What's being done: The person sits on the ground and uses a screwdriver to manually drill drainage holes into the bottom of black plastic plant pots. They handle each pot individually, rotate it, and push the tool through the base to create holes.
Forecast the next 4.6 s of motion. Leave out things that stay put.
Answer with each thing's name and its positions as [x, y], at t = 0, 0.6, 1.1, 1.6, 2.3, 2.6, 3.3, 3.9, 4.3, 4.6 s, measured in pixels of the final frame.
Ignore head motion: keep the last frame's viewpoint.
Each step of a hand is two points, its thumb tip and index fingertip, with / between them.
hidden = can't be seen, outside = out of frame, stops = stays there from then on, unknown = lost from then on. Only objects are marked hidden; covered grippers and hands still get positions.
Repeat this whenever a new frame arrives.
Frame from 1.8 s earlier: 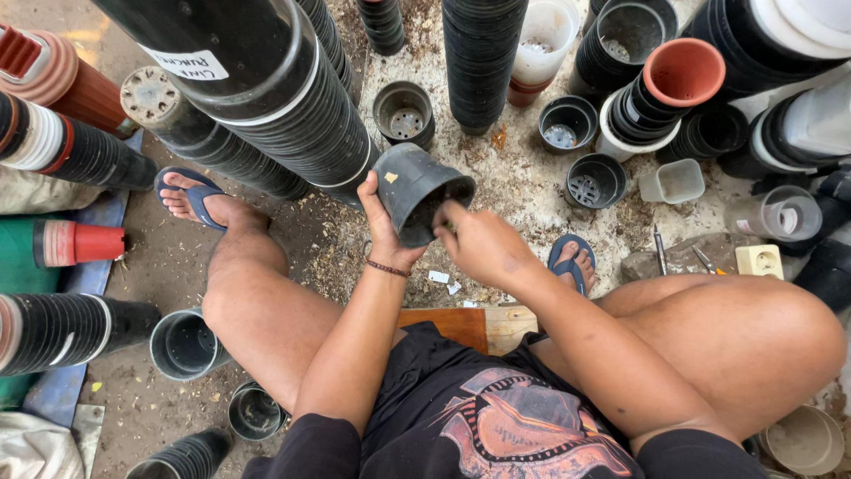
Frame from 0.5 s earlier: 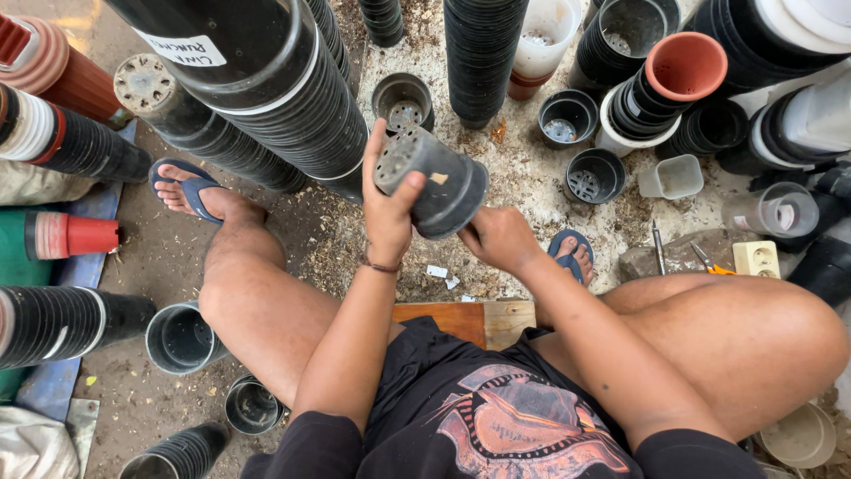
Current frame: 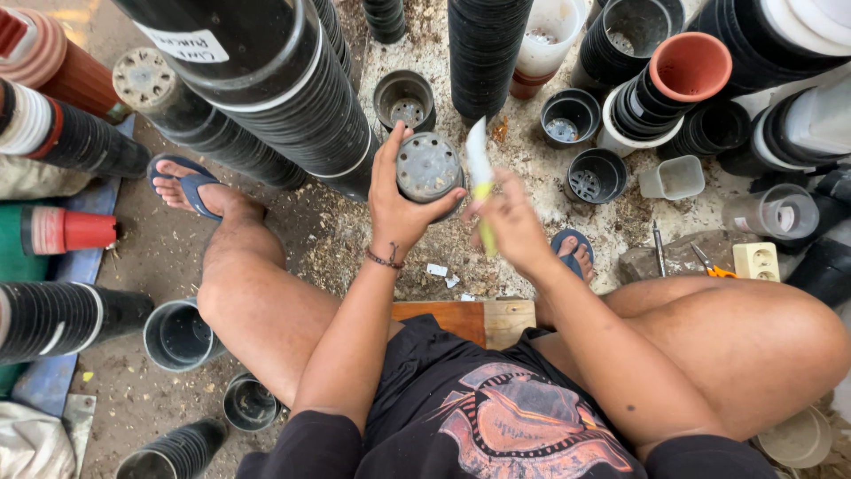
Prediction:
black plastic pot with a tan sticker: [429, 170] [421, 174] [423, 181] [428, 185] [433, 180] [434, 180] [435, 198] [431, 198] [435, 200] [443, 189]
knife with a yellow-green handle: [481, 186] [524, 174] [480, 201] [449, 200] [453, 176] [446, 182] [454, 200] [449, 195] [448, 213] [471, 199]
left hand: [463, 192]/[398, 120] [377, 152]/[387, 136] [361, 155]/[408, 147] [369, 158]/[414, 150] [375, 159]/[423, 152] [377, 160]/[427, 155] [386, 151]/[423, 137] [388, 154]/[428, 140] [387, 156]/[423, 143] [394, 156]/[403, 130]
right hand: [487, 206]/[489, 178] [514, 189]/[498, 194] [486, 211]/[480, 190] [461, 219]/[453, 196] [465, 201]/[460, 175] [461, 207]/[454, 180] [468, 223]/[452, 203] [470, 222]/[452, 199] [470, 232]/[451, 216] [479, 214]/[474, 197]

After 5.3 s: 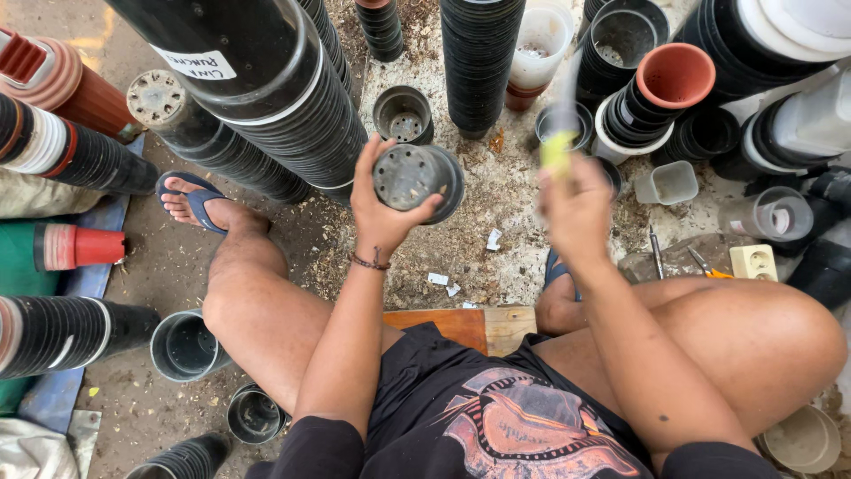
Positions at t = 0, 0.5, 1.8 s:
black plastic pot with a tan sticker: [419, 182] [442, 190] [408, 129]
knife with a yellow-green handle: [558, 137] [508, 164] [630, 81]
left hand: [440, 199]/[375, 134] [442, 201]/[427, 152] [408, 213]/[420, 181]
right hand: [529, 189]/[530, 172] [486, 189]/[486, 198] [626, 97]/[618, 95]

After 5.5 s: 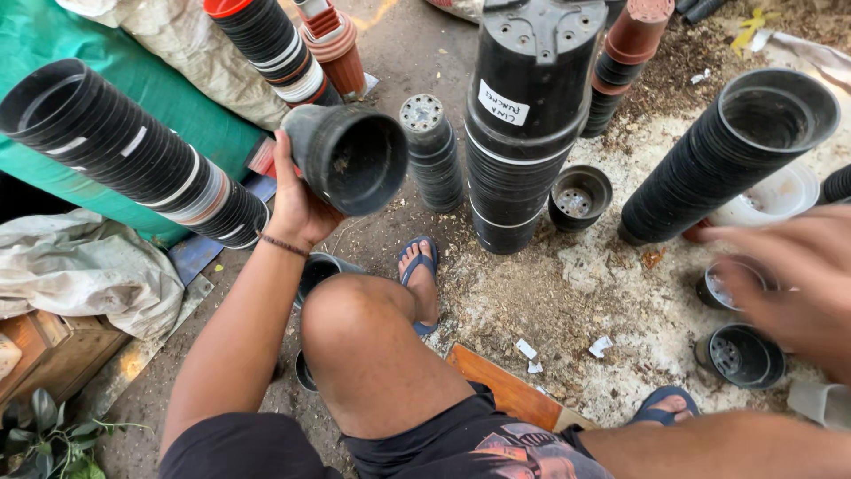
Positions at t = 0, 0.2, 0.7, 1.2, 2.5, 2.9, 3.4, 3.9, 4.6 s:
small black plastic pot with drainage holes: [319, 149] [370, 185] [494, 243] [571, 299] [600, 300] [596, 281] [574, 294] [552, 298] [535, 279]
black plastic pot with a torn base: [362, 162] [426, 203] [527, 256] [578, 299] [605, 295] [601, 275] [590, 300] [637, 308] [611, 283]
left hand: [272, 135]/[349, 132] [335, 169]/[378, 174] [486, 264]/[449, 216] [575, 333]/[580, 263] [582, 330]/[589, 261] [585, 315]/[580, 238] [582, 328]/[578, 265] [551, 331]/[542, 266] [574, 312]/[558, 249]
right hand: [718, 260]/[713, 239] [502, 299]/[501, 254] [547, 254]/[535, 254] [572, 268]/[565, 275] [721, 331]/[734, 335] [644, 281]/[647, 281] [594, 278]/[586, 284] [679, 299]/[663, 294] [652, 271]/[635, 270]

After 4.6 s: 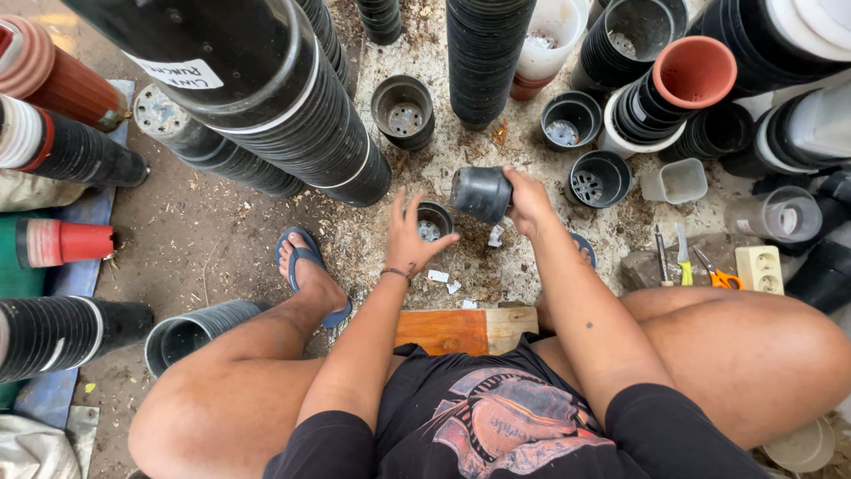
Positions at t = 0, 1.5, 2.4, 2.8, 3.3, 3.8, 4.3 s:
black plastic pot with a torn base: [481, 193] [478, 205] [473, 204] [490, 200] [485, 206] [484, 181] [455, 198]
left hand: [461, 238]/[420, 187] [478, 174]/[479, 171] [471, 177]/[474, 161] [500, 202]/[480, 167] [478, 183]/[480, 173] [442, 181]/[461, 182] [427, 172]/[449, 171]
right hand: [508, 165]/[496, 171] [452, 248]/[449, 212] [499, 181]/[486, 175] [507, 176]/[520, 160] [490, 179]/[491, 193] [518, 149]/[495, 154] [478, 180]/[452, 177]

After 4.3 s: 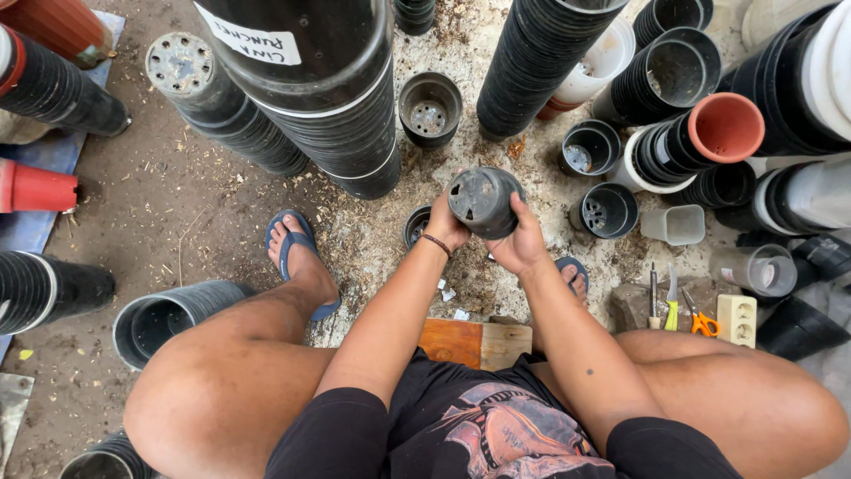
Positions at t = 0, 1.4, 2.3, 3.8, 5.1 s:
black plastic pot with a torn base: [485, 202] [543, 195] [610, 192] [642, 211] [640, 214]
left hand: [459, 170]/[481, 174] [556, 215]/[541, 155] [615, 239]/[616, 163] [641, 264]/[673, 187] [638, 263]/[672, 197]
right hand: [518, 189]/[490, 182] [733, 197]/[746, 201] [675, 350]/[663, 348] [815, 348]/[816, 324] [780, 334]/[801, 315]

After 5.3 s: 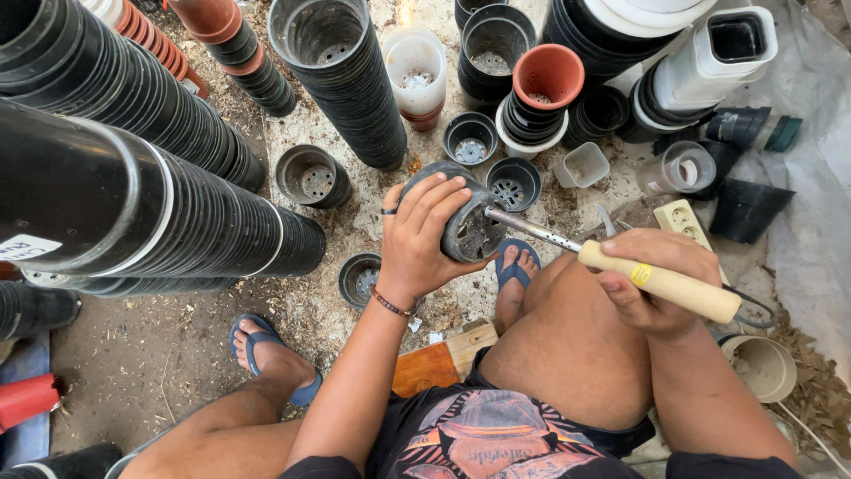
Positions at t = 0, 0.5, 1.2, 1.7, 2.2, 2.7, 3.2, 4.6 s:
black plastic pot with a torn base: [460, 216] [452, 212] [452, 210] [454, 208] [459, 211] [462, 213] [461, 213] [304, 180]
soldering iron with a cream handle: [606, 259] [642, 257] [601, 270] [603, 272] [596, 278] [578, 284] [581, 283] [678, 168]
left hand: [493, 253]/[466, 193] [485, 248]/[439, 185] [483, 248]/[443, 185] [483, 246]/[445, 184] [487, 250]/[453, 186] [487, 252]/[459, 186] [489, 251]/[459, 184] [300, 235]/[345, 220]
right hand: [600, 276]/[613, 247] [659, 270]/[655, 242] [591, 284]/[598, 256] [596, 285]/[601, 257] [597, 301]/[595, 267] [569, 304]/[576, 271] [570, 304]/[576, 271] [747, 199]/[738, 223]

